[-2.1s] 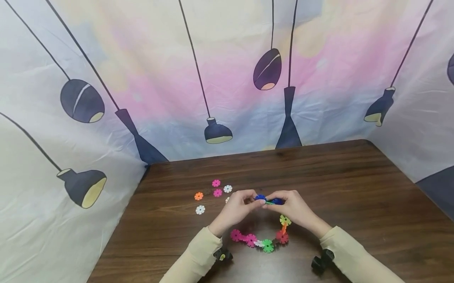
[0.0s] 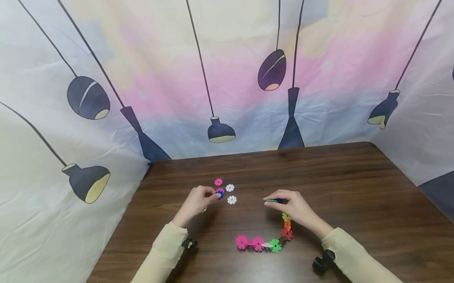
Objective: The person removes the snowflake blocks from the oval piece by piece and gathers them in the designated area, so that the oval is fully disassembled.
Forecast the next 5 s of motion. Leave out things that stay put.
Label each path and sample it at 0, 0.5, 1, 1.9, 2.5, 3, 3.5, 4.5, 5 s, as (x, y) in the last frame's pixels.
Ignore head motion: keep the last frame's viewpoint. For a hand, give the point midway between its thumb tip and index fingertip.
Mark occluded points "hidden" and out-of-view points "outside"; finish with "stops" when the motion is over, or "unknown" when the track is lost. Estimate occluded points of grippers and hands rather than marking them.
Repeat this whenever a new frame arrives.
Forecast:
green snowflake block: (270, 201) (272, 200) (272, 200) (272, 202) (272, 203) (272, 205) (265, 196) (258, 198) (259, 196)
blue snowflake block: (278, 200) (279, 200) (279, 200) (279, 201) (280, 202) (280, 203) (272, 197) (266, 198) (266, 198)
yellow snowflake block: (286, 216) (287, 216) (287, 216) (287, 217) (288, 219) (288, 220) (285, 216) (279, 208) (279, 208)
left hand: (214, 198) (212, 202) (211, 202) (215, 199) (252, 197) (262, 206) (255, 198) stops

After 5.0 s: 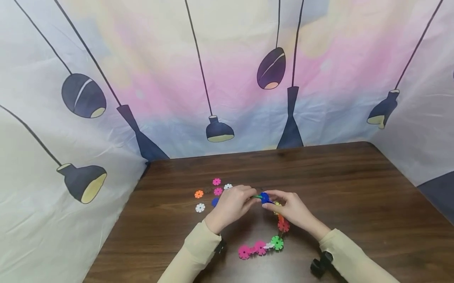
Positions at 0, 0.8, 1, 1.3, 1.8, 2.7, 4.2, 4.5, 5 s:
green snowflake block: (258, 197) (256, 196) (257, 193) (242, 179) (215, 166) (209, 211) (202, 214) stops
left hand: (254, 201) (252, 200) (251, 196) (237, 183) (209, 168) (203, 210) (209, 202) (224, 197) (247, 200)

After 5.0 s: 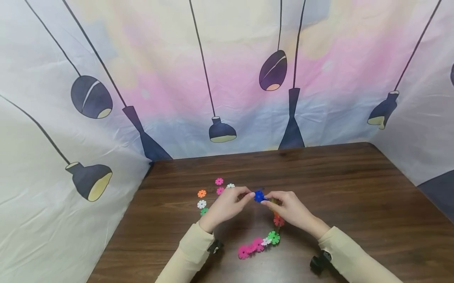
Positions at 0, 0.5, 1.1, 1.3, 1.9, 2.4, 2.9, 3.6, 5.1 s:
blue snowflake block: (259, 196) (258, 199) (256, 199) (242, 190) (220, 198) (220, 209) (221, 214) stops
blue snowflake block: (265, 200) (264, 202) (264, 203) (267, 200) (270, 200) (269, 196) (268, 197) (264, 201) (259, 207)
yellow snowflake block: hidden hidden hidden hidden (277, 203) (276, 201) (275, 199) (269, 204) (267, 209)
multicolored snowflake block chain: (273, 237) (273, 240) (275, 241) (278, 238) (277, 236) (280, 231) (277, 232) (270, 237) (272, 242)
left hand: (249, 198) (250, 203) (246, 199) (234, 191) (211, 199) (210, 209) (211, 210) (236, 205) (254, 210)

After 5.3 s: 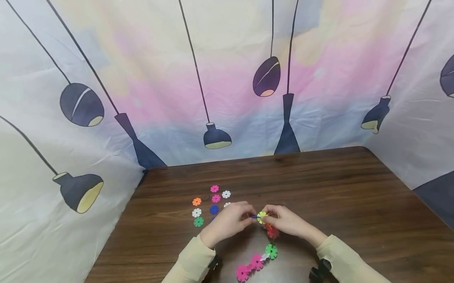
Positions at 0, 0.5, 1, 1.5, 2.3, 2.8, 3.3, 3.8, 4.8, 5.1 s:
blue snowflake block: (255, 217) (255, 217) (255, 212) (255, 211) (255, 212) (244, 204) (234, 196) (227, 200) (230, 213) (230, 214)
yellow snowflake block: (262, 217) (262, 217) (262, 212) (262, 211) (261, 212) (260, 214) (268, 204) stops
orange snowflake block: (268, 226) (268, 225) hidden hidden hidden hidden (271, 211) stops
multicolored snowflake block chain: (271, 252) (272, 251) (269, 244) (270, 243) (268, 245) (267, 247) (272, 235) stops
left hand: (251, 220) (250, 220) (249, 215) (249, 214) (246, 214) (245, 217) (228, 199) (220, 203) (225, 211) (225, 211)
right hand: (256, 220) (255, 220) (255, 215) (256, 215) (254, 216) (253, 218) (261, 207) stops

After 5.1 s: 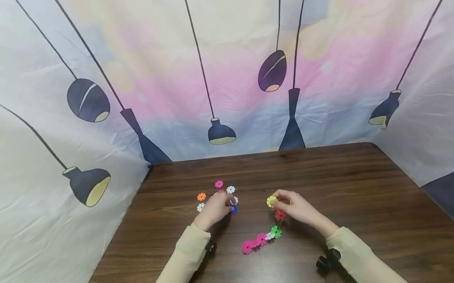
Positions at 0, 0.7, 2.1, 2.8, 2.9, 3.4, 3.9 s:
yellow snowflake block: (272, 201) (269, 201) (259, 198) (257, 198) (257, 197) (257, 196) (259, 192)
orange snowflake block: (277, 209) (274, 208) (267, 198) (266, 200) (265, 200) (266, 199) (267, 194)
multicolored snowflake block chain: (276, 232) (273, 231) (282, 214) (283, 216) (282, 215) (281, 215) (282, 210)
left hand: (229, 206) (249, 200) (251, 202) (255, 206) (254, 205) (254, 204) (254, 198)
right hand: (265, 205) (265, 202) (262, 200) (259, 202) (259, 202) (260, 201) (262, 196)

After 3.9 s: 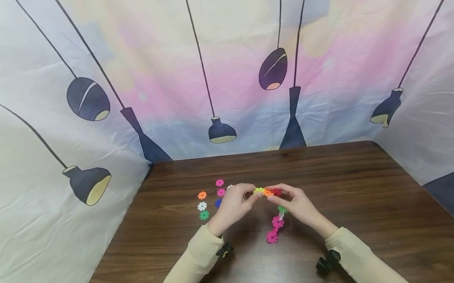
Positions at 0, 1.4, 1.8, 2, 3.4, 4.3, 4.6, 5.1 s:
yellow snowflake block: (260, 191) (229, 176) stops
orange snowflake block: (268, 193) (269, 190) (267, 193) (266, 193) (267, 195) (262, 192) (255, 187) (216, 159)
left hand: (254, 197) (222, 177) (220, 179) (221, 179) (262, 198) (255, 194) (248, 188) (211, 160)

